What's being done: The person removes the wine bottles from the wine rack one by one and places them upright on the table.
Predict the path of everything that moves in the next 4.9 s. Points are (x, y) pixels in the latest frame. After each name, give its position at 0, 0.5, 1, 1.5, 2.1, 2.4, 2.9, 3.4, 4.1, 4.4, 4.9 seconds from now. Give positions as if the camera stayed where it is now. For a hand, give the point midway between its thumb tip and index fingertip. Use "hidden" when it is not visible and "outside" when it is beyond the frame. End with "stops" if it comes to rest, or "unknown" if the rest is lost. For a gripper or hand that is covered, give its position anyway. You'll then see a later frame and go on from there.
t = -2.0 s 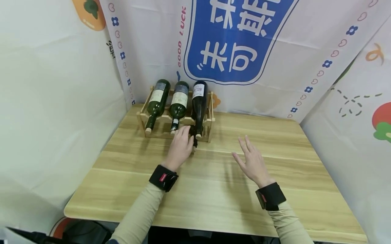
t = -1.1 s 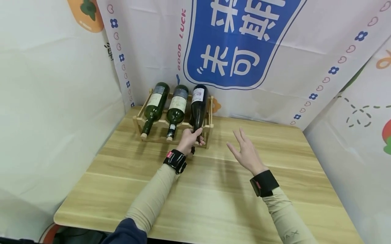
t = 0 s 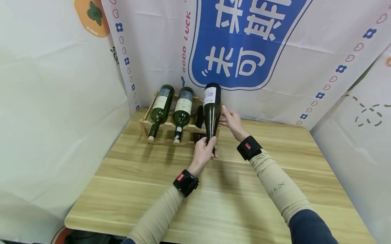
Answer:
tall dark tapered wine bottle: (212, 110) (229, 119) (243, 126) (255, 128) (267, 131) (271, 133) (275, 134) (279, 134) (285, 137) (292, 136) (293, 136)
left hand: (211, 140) (227, 151) (243, 158) (256, 161) (268, 165) (272, 168) (277, 169) (281, 169) (286, 168) (290, 164) (288, 156)
right hand: (217, 109) (226, 115) (240, 121) (251, 122) (263, 125) (267, 127) (272, 128) (276, 129) (283, 133) (289, 142) (280, 144)

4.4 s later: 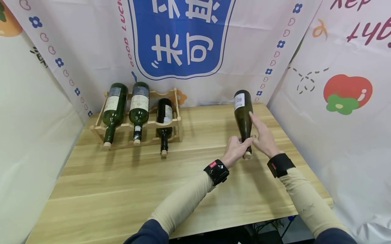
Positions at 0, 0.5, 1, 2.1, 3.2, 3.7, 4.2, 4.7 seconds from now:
tall dark tapered wine bottle: (244, 116) (244, 116) (245, 117) (248, 117) (266, 113) (264, 116) stops
left hand: (245, 143) (242, 136) (225, 121) (237, 127) (255, 124) (254, 126) stops
right hand: (244, 122) (236, 126) (238, 121) (252, 94) (270, 88) (265, 93) (264, 96) (263, 97)

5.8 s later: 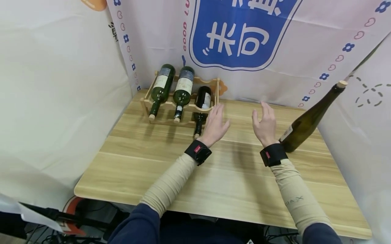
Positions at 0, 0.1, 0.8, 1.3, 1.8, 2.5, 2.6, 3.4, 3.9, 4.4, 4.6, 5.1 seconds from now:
green wine bottle with dark neck foil: (183, 90) (183, 90) (183, 90) (183, 90) (183, 90) (183, 90) (183, 90) (184, 91) (184, 90) (188, 88) (190, 89) (201, 92)

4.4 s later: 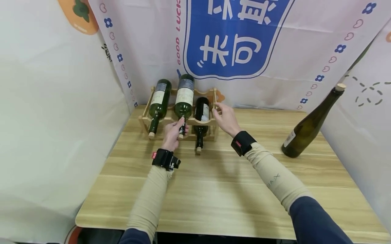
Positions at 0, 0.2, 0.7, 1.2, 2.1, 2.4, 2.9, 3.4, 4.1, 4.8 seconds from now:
green wine bottle with dark neck foil: (185, 101) (186, 102) (198, 105) (207, 107) (226, 108) (232, 109) (240, 112) (247, 114) (256, 117) (260, 119)
left hand: (180, 120) (183, 121) (193, 127) (203, 128) (223, 130) (229, 132) (237, 135) (244, 137) (250, 139) (252, 137)
right hand: (208, 107) (200, 103) (195, 102) (204, 104) (222, 105) (228, 106) (237, 109) (244, 111) (253, 115) (247, 129)

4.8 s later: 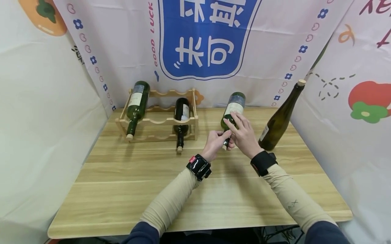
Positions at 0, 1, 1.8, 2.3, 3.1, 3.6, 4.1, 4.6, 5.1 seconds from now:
green wine bottle with dark neck foil: (233, 115) (237, 114) (251, 109) (257, 113) (258, 119) (259, 120) stops
left hand: (227, 133) (223, 120) (241, 116) (247, 122) (250, 127) (251, 128) (249, 128) (237, 128) (220, 125)
right hand: (223, 126) (230, 116) (250, 97) (257, 99) (258, 105) (258, 105) (257, 106) (260, 119) (241, 129)

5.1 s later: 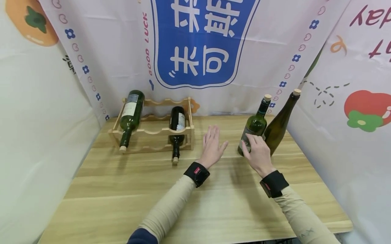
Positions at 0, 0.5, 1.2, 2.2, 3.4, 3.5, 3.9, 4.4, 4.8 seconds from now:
green wine bottle with green neck: (131, 116) (131, 116) (131, 116) (131, 116) (131, 115) (131, 115) (133, 114) (134, 111) (140, 112)
left hand: (217, 134) (200, 132) (178, 133) (135, 130) (126, 133) (126, 133) (128, 131) (131, 129) (136, 131)
right hand: (238, 138) (219, 136) (203, 135) (193, 137) (202, 139) (201, 139) (194, 136) (185, 130) (166, 119)

